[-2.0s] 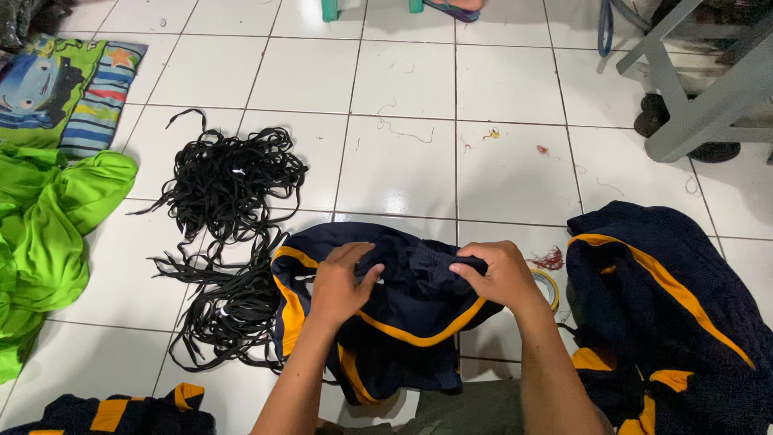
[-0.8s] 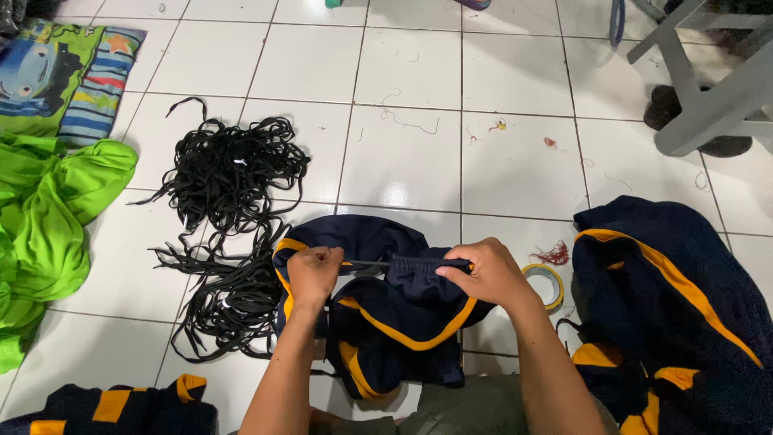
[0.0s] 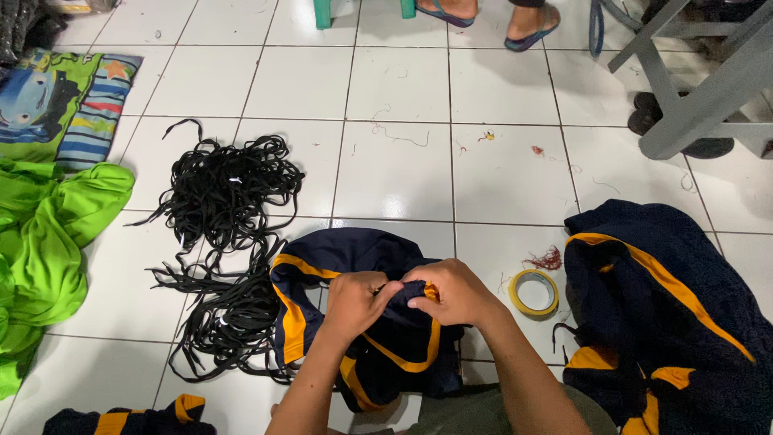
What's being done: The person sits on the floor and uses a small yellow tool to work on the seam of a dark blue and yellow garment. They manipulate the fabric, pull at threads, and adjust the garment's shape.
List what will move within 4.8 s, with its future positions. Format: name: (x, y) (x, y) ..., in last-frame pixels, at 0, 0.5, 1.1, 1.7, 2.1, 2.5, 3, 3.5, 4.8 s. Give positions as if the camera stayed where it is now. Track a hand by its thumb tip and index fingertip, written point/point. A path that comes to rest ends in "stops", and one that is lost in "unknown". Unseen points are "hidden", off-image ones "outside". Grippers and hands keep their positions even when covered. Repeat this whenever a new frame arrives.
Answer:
navy pants with yellow stripes: (380, 314) (377, 312) (379, 299) (375, 302) (378, 302) (378, 304) (379, 305) (380, 306) (390, 299)
left hand: (399, 280)/(374, 298) (355, 263)/(326, 297) (331, 266)/(300, 297) (344, 274)/(319, 290) (346, 280)/(322, 283) (370, 288)/(346, 291) (373, 281)/(353, 278) (374, 295)/(369, 284) (326, 264)/(317, 268)
right hand: (409, 301)/(405, 288) (410, 297)/(434, 290) (455, 262)/(470, 252) (453, 265)/(466, 265) (458, 274)/(465, 271) (448, 279)/(441, 264) (481, 249)/(462, 230) (477, 246)/(466, 239) (511, 250)/(503, 250)

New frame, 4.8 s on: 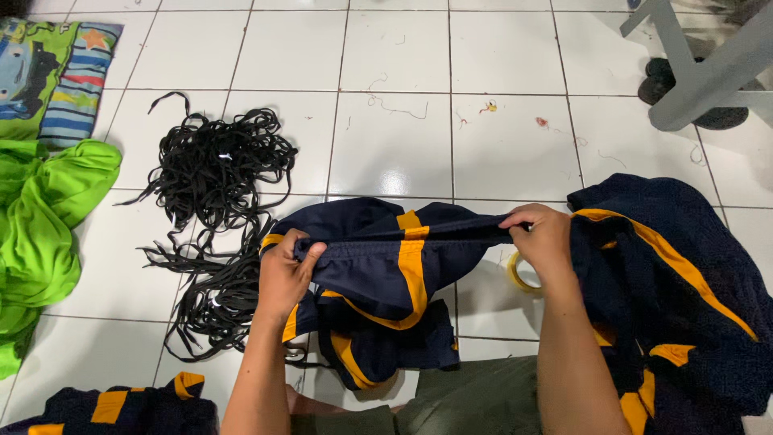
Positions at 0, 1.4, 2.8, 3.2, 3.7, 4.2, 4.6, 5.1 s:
thin metal tool with yellow tape tip: hidden (336, 259) (382, 254) (402, 276) (385, 258) (400, 286) (395, 259) (392, 254)
left hand: (319, 243)/(310, 246) (329, 237)/(343, 232) (381, 252)/(384, 251) (379, 250)/(383, 246) (376, 255)/(378, 252) (376, 253)/(376, 258) (384, 243)/(385, 245) (375, 237)/(380, 246)
right hand: (512, 227)/(503, 227) (447, 288)/(446, 235) (387, 257)/(390, 259) (394, 255)/(396, 254) (385, 258)/(387, 264) (385, 265)/(390, 263) (393, 253)/(398, 249) (396, 254)/(390, 260)

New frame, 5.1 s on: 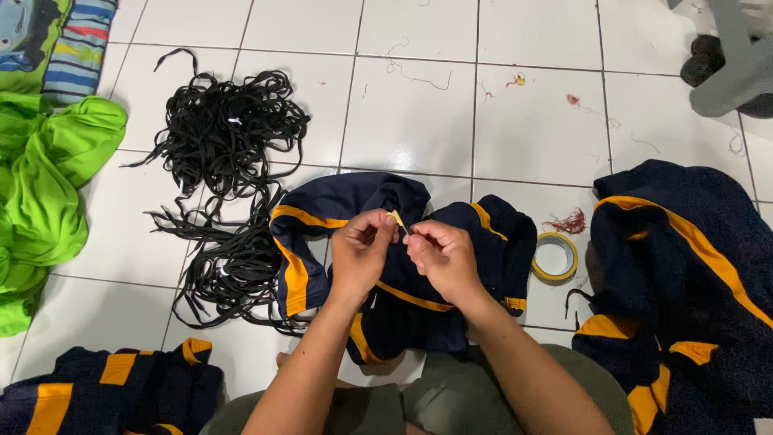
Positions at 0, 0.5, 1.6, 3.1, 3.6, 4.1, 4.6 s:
thin metal tool with yellow tape tip: (408, 236) (410, 233) (413, 235) (419, 235) (412, 233) (396, 224) (395, 225)
left hand: (392, 218)/(396, 227) (392, 221)/(394, 221) (397, 214)/(406, 221) (413, 222)/(413, 223) (404, 223)/(408, 218) stops

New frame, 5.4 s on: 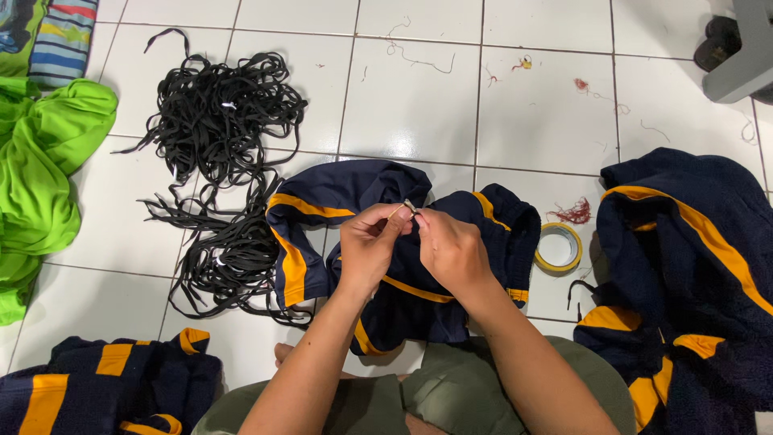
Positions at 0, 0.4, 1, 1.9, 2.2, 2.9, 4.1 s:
thin metal tool with yellow tape tip: (397, 217) (400, 217) (388, 214) (387, 210) (389, 211) (395, 217) (454, 215)
black drawstring: (411, 208) (415, 210) (451, 197) (409, 211) (407, 213) hidden hidden
left hand: (408, 209)/(409, 211) (410, 212)/(411, 211) (390, 208)/(392, 209) (396, 205)/(397, 202) (396, 206)/(400, 202) (394, 204)/(403, 202) (447, 255)/(451, 244)
right hand: (421, 215)/(419, 216) (431, 211)/(423, 224) (463, 197)/(454, 201) (414, 217)/(416, 214) (407, 219)/(410, 215) (408, 219)/(410, 212) (454, 194)/(453, 193)

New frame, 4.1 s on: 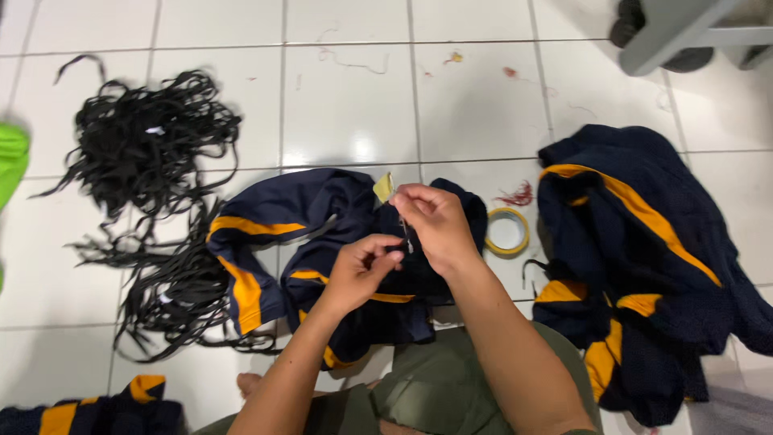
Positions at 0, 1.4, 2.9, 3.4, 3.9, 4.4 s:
navy pants with yellow stripes: (338, 254) (338, 254) (354, 267) (356, 260) (358, 259) (363, 262)
thin metal tool with yellow tape tip: (397, 215) hidden hidden hidden (509, 240) (509, 240)
left hand: (399, 255)/(401, 244) (417, 253)/(419, 244) (339, 252)/(352, 254) (332, 264)/(326, 247) (379, 264)/(388, 256) (296, 276)/(298, 249)
right hand: (396, 194)/(395, 193) (475, 219)/(472, 220) (444, 212)/(438, 199) (440, 220)/(435, 204) (411, 249)/(398, 235) (427, 236)/(418, 219)

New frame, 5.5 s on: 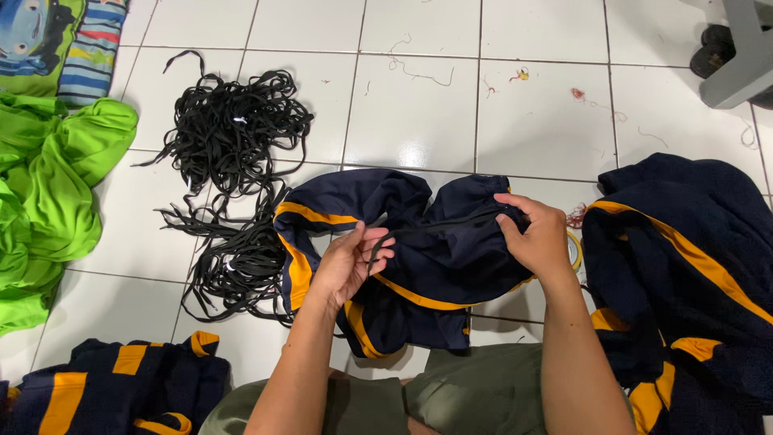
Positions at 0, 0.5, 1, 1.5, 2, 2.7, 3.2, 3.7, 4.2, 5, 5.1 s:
navy pants with yellow stripes: (405, 256) (407, 257) (411, 258) (411, 258) (409, 259) (413, 259) (415, 251) (413, 259) (402, 262) (403, 265) (391, 266)
black drawstring: (429, 226) (435, 227) (443, 235) (437, 222) (430, 221) (444, 233) (448, 230) (429, 220) (378, 227) hidden hidden
left hand: (364, 224)/(387, 232) (382, 252)/(381, 240) (390, 260)/(390, 244) (373, 237)/(380, 230) (360, 236)/(359, 229) (398, 265)/(400, 261) (409, 272)/(403, 274) (364, 236)/(374, 254) (267, 214)/(290, 230) (415, 247)/(410, 250) (370, 232)/(373, 243)
right hand: (502, 218)/(498, 198) (509, 212)/(506, 192) (509, 213)/(507, 195) (508, 214)/(508, 195) (514, 213)/(512, 194) (508, 215)/(504, 196) (505, 217)/(502, 198) (502, 211)/(502, 191) (469, 235)/(464, 221) (431, 283)/(434, 241) (436, 285)/(451, 261)

